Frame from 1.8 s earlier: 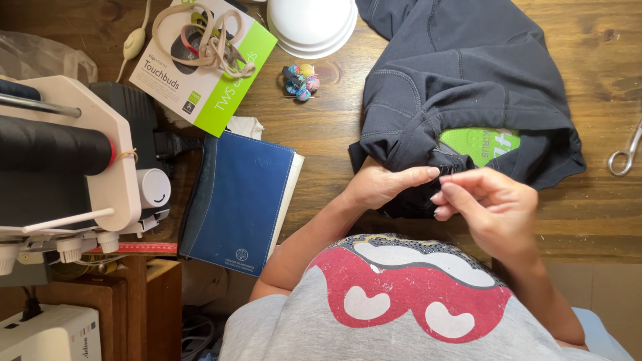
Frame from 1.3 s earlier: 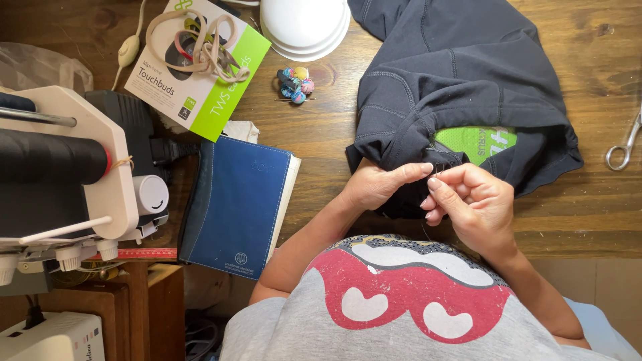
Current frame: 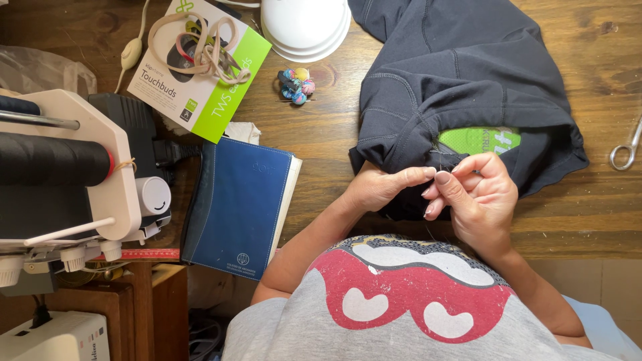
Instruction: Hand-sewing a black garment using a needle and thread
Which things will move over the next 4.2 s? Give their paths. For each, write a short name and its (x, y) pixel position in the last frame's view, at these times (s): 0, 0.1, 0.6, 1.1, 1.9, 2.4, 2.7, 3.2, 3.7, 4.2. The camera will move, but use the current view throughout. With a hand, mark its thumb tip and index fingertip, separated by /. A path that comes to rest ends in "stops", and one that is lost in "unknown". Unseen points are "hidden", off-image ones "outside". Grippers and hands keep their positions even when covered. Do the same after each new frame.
black garment with green pad: (466, 105) (466, 106) (466, 105) (462, 103) (457, 100) (457, 96) stops
sewing needle with thread: (440, 166) (439, 169) (439, 155) hidden hidden (436, 149) (432, 149) (430, 150) stops
left hand: (424, 170)/(428, 166) (425, 169)/(428, 164) (429, 169)/(432, 151) (429, 167)/(430, 146) (425, 165)/(428, 153) (421, 159)/(426, 144) stops
right hand: (440, 174)/(451, 174) (432, 182)/(446, 179) (434, 172)/(451, 154) (489, 77)/(491, 86) outside (453, 138)/(443, 152) (441, 137)/(431, 147) (439, 142)/(430, 146) (440, 141)/(430, 148) (437, 140)/(432, 152)

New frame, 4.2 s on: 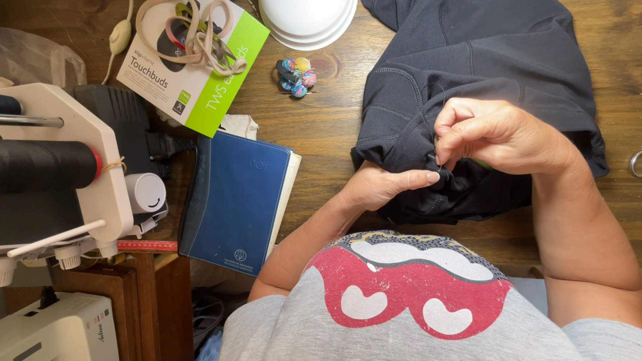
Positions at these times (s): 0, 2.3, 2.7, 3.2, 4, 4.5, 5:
black garment with green pad: (475, 95) (491, 111) (486, 111) (467, 95) (462, 89) stops
sewing needle with thread: (438, 164) hidden (448, 197) (414, 136) stops
left hand: (434, 175)/(436, 146) (438, 181)/(446, 167) (439, 183)/(447, 167) (402, 127)/(402, 119) (402, 128)/(400, 114) stops
right hand: (447, 148)/(440, 161) outside/(636, 269) (452, 208)/(455, 197) (419, 141)/(419, 135) stops

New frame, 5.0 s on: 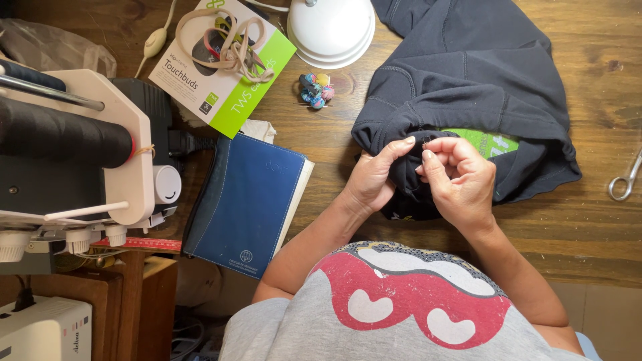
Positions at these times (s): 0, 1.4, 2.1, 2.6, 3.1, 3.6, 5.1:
left hand: (413, 140)/(411, 126) (414, 142)/(415, 129) (414, 142)/(414, 129) (411, 141)/(411, 135) (413, 142)/(413, 139) (425, 148)/(426, 141) (430, 166)/(433, 150)

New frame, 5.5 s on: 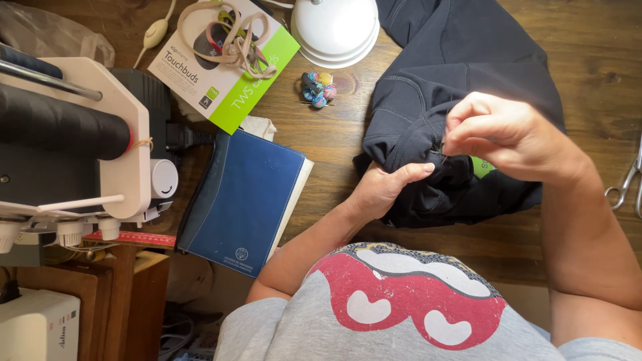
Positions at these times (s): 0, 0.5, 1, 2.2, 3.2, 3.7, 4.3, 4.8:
black garment with green pad: (467, 108) (465, 109) (466, 110) (465, 111) (472, 117) stops
sewing needle with thread: (442, 150) (441, 154) (442, 155) (438, 159) (442, 178) hidden hidden (437, 193)
left hand: (429, 169)/(432, 152) (428, 169)/(432, 149) (429, 169)/(430, 144) (432, 170)/(431, 143) (433, 173)/(438, 155) (437, 179)/(437, 158) (437, 178)/(437, 161) (436, 177)/(436, 164)
right hand: (507, 89)/(508, 92) (465, 129)/(457, 135) (462, 138)/(449, 148) (453, 152)/(444, 152) (459, 183)/(445, 182) outside (558, 310)/(565, 323) (454, 206)/(450, 204)

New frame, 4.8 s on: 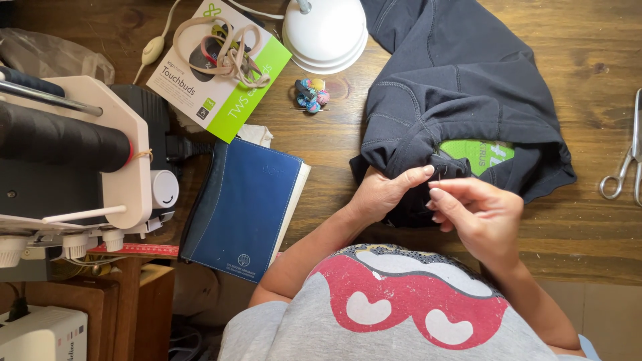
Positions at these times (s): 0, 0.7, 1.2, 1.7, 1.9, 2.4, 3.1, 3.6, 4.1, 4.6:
sewing needle with thread: (430, 185) (434, 177) (435, 175) (436, 172) (437, 172) (443, 163) (547, 56) (623, 1) (435, 180) (435, 179)
left hand: (429, 171)/(430, 158) (425, 169)/(421, 187) (424, 169)/(421, 187) (425, 170)/(419, 190) (427, 168)/(421, 188) (434, 172)/(433, 159) (434, 174)/(432, 153) (433, 175)/(432, 156) (424, 167)/(423, 175) (422, 167)/(421, 182)
right hand: (447, 197)/(443, 195) (433, 183)/(430, 181) (434, 182)/(430, 180) (435, 179)/(432, 178) (436, 180)/(445, 174) (450, 162)/(459, 155) (529, 68)/(532, 70) (601, 7)/(607, 7) (437, 191)/(436, 187) (439, 186)/(439, 183)

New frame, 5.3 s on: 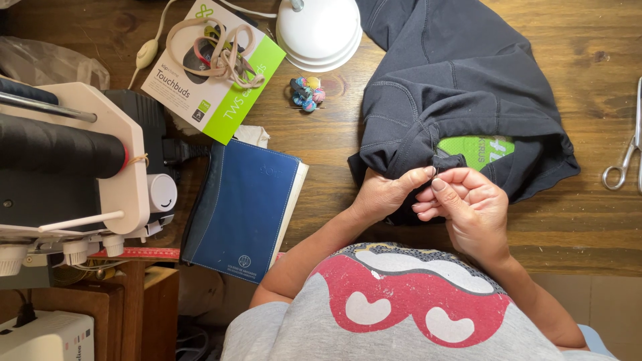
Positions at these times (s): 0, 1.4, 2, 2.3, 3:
sewing needle with thread: (434, 173) (439, 149) hidden hidden (447, 159)
left hand: (421, 166)/(418, 183) (432, 169)/(425, 143) (434, 170)/(428, 149) (435, 171)/(429, 152) (436, 172)/(433, 151)
right hand: (438, 181)/(438, 179) (496, 115)/(489, 115) unknown

